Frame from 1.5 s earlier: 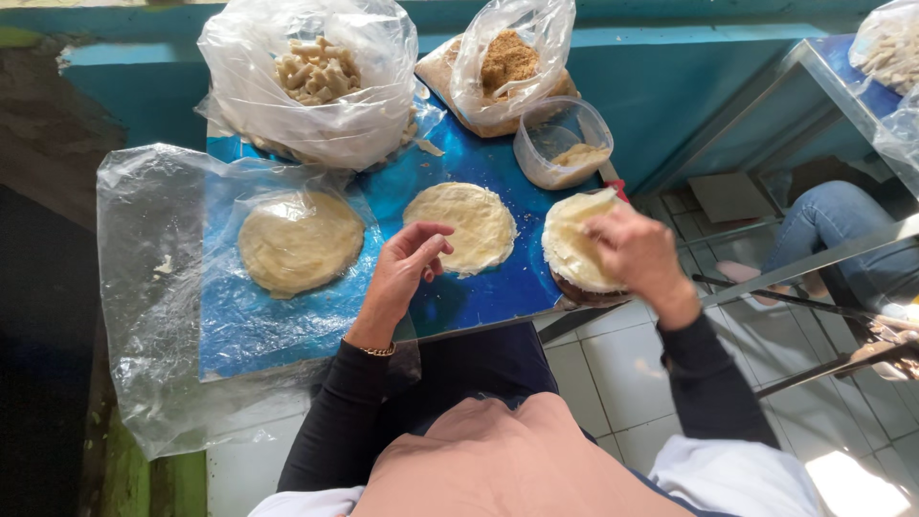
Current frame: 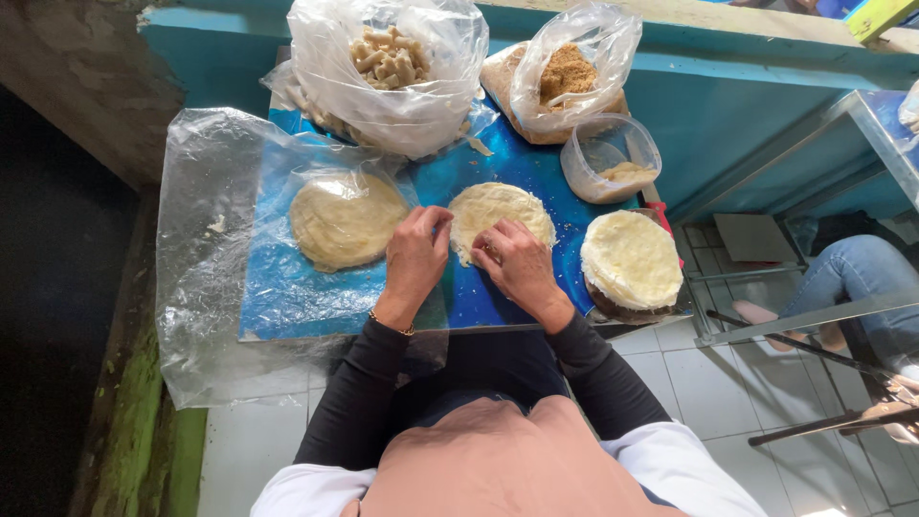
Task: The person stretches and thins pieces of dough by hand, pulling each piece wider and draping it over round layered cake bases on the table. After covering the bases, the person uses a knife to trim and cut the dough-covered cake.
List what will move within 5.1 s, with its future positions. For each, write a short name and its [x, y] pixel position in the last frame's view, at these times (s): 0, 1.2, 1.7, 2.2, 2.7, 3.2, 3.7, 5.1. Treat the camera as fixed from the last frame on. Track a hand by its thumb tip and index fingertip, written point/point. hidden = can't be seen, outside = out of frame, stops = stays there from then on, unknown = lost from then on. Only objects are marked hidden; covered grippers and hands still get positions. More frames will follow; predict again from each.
stack of thin dough wrappers: [501, 223] [498, 205] [512, 203] [506, 188] [502, 187] [496, 181] [488, 186] [488, 196]
left hand: [446, 221]/[447, 217] [506, 219]/[478, 189] [506, 219]/[485, 182] [508, 182]/[497, 154] [485, 176]/[489, 162] [477, 178]/[483, 166] [474, 213]/[478, 177] [485, 229]/[478, 178]
right hand: [469, 253]/[477, 248] [514, 201]/[510, 198] [526, 204]/[529, 202] [522, 188]/[520, 187] [508, 192]/[506, 188] [494, 214]/[507, 197] [485, 223]/[493, 215] [496, 218]/[497, 217]

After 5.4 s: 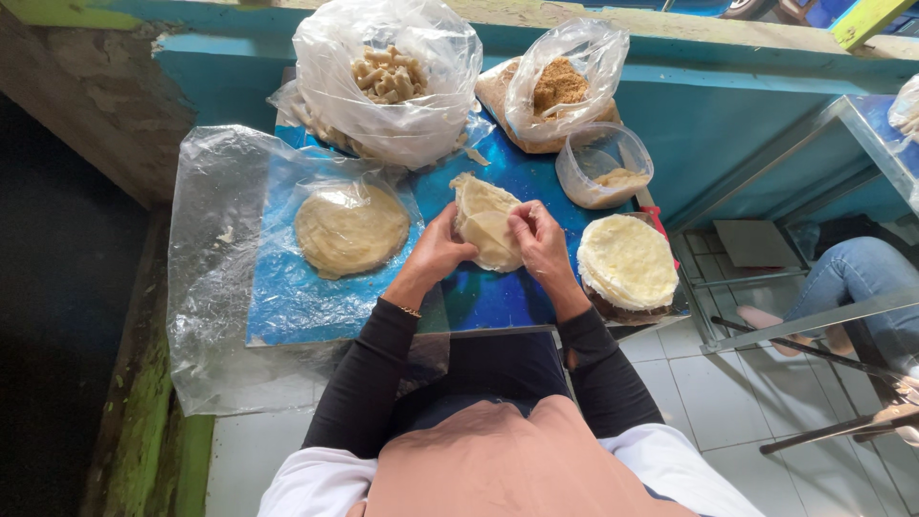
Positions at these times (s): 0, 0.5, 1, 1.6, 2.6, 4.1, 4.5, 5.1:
stack of thin dough wrappers: [488, 223] [508, 221] [509, 232] [515, 243] [507, 270] stops
thin round dough wrapper: [494, 223] [508, 218] [531, 226] [589, 218] [549, 274] [633, 273] [641, 280] [637, 293]
left hand: [478, 250]/[478, 203] [489, 251]/[500, 202] [484, 230]/[490, 207] [476, 245]/[473, 219] [500, 257]/[532, 264] [455, 254]/[474, 249] [458, 258]/[477, 252] [439, 245]/[445, 239]
right hand: [513, 216]/[513, 218] [496, 217]/[510, 203] [532, 193]/[542, 195] [609, 177]/[619, 177] [576, 239]/[568, 239] [621, 296]/[621, 287] [615, 313]/[613, 295] [498, 303]/[497, 294]

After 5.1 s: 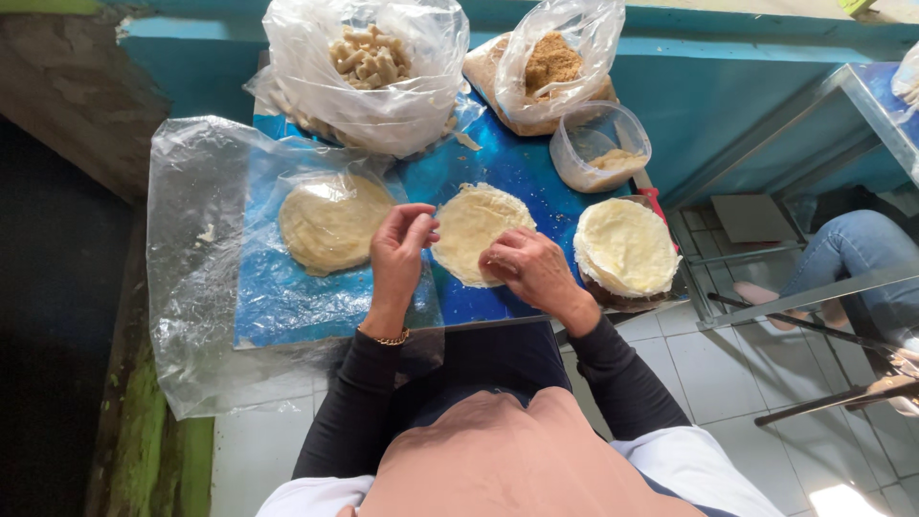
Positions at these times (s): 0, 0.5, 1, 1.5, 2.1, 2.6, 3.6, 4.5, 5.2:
left hand: [425, 216]/[431, 209] [453, 237]/[458, 230] [466, 265]/[462, 260] [476, 253]/[470, 252] [466, 230]/[461, 229] [457, 219]/[460, 213] [442, 252]/[437, 242] [484, 235]/[485, 229] [478, 245]/[477, 236]
right hand: [487, 270]/[484, 261] [488, 267]/[487, 255] [500, 268]/[495, 255] [493, 256]/[492, 244] [471, 272]/[468, 248] [481, 278]/[470, 268] [482, 241]/[481, 234] [505, 247]/[499, 232] [503, 280]/[483, 259]

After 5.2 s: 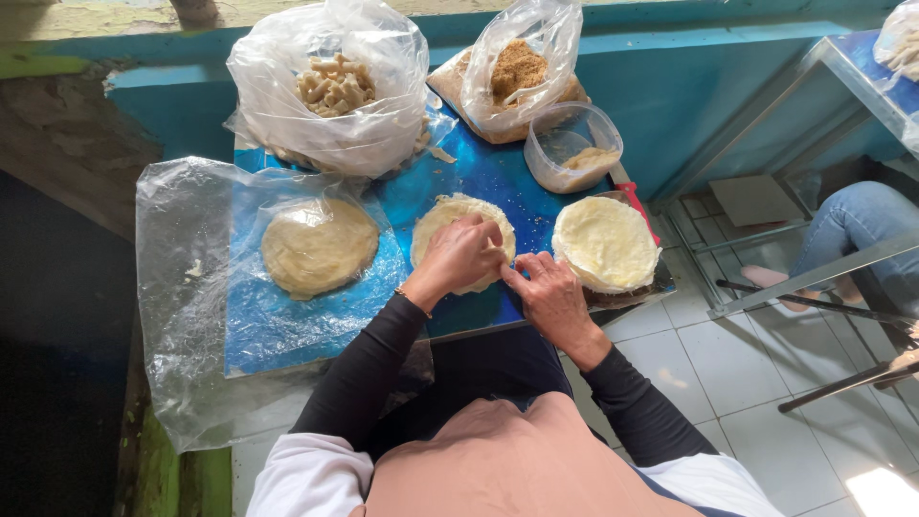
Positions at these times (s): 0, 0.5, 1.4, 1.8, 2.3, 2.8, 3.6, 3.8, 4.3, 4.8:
thin round dough wrapper: [465, 238] [461, 242] [464, 237] [466, 233] [465, 231] [463, 226] [439, 231] [429, 228] [435, 231] [390, 230]
left hand: [495, 252]/[493, 244] [463, 223]/[462, 220] [470, 235]/[467, 227] [468, 230]/[467, 221] [458, 224]/[460, 218] [454, 226]/[463, 215] [433, 197]/[430, 197] [412, 194]/[408, 194] [439, 201]/[425, 193] [372, 189]/[365, 192]
right hand: [523, 282]/[503, 264] [518, 284]/[494, 260] [502, 266]/[487, 249] [473, 239]/[486, 234] [488, 236]/[496, 237] [484, 224]/[493, 224] [476, 239]/[474, 235] [476, 239]/[474, 237] [467, 237]/[454, 218] [471, 239]/[456, 218]

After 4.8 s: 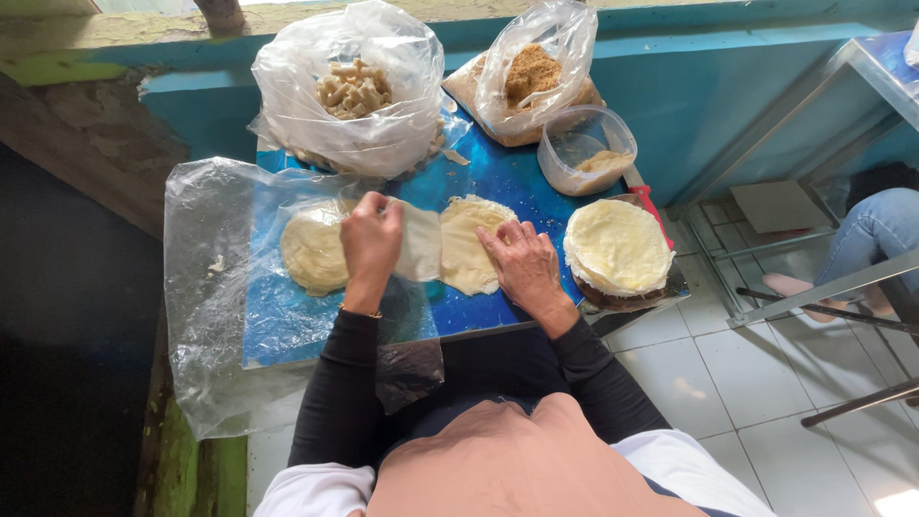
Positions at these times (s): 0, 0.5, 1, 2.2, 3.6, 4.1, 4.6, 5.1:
thin round dough wrapper: [412, 241] [489, 262] [543, 300] [621, 245] [632, 244] stops
left hand: [396, 202]/[389, 204] [471, 229]/[483, 229] [513, 287]/[513, 285] [561, 268]/[578, 262] [466, 233]/[460, 228] [473, 224]/[470, 219] [483, 235]/[473, 212] [491, 211]/[480, 197]
right hand: [492, 253]/[478, 231] [535, 230]/[497, 208] [582, 278]/[576, 270] [672, 292]/[658, 273] [489, 231]/[490, 210] [497, 229]/[494, 216] [501, 219]/[499, 212] [487, 252]/[495, 208]

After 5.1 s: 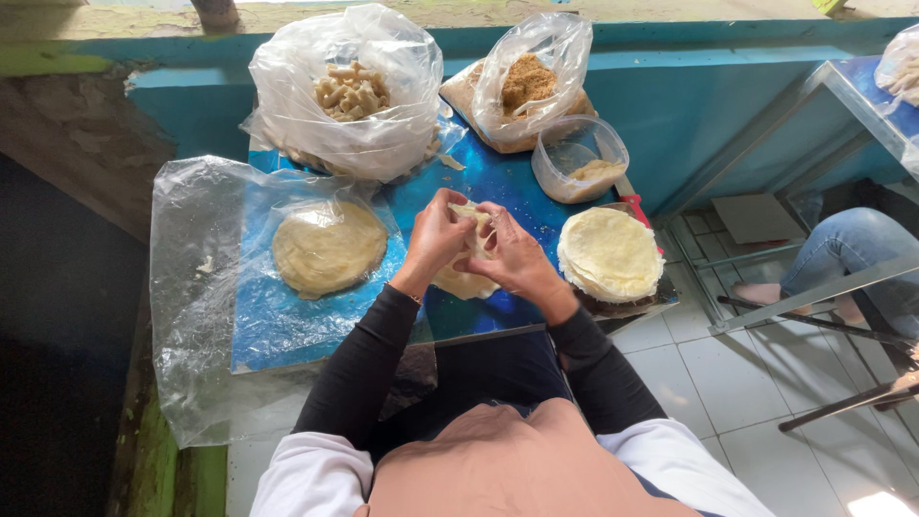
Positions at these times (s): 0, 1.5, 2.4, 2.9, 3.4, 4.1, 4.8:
thin round dough wrapper: [471, 237] [486, 226] [493, 219] [495, 224] [498, 214] [495, 199] [486, 192]
left hand: [473, 217]/[462, 202] [493, 196]/[490, 190] [499, 206]/[495, 188] [492, 229]/[498, 214] [498, 210]/[504, 194] [491, 205]/[496, 188] [490, 205]/[494, 190]
right hand: [467, 258]/[476, 214] [492, 230]/[500, 203] [506, 268]/[497, 252] [503, 271]/[494, 252] [501, 231]/[515, 202] [518, 201]/[519, 196] [503, 203]/[511, 185]

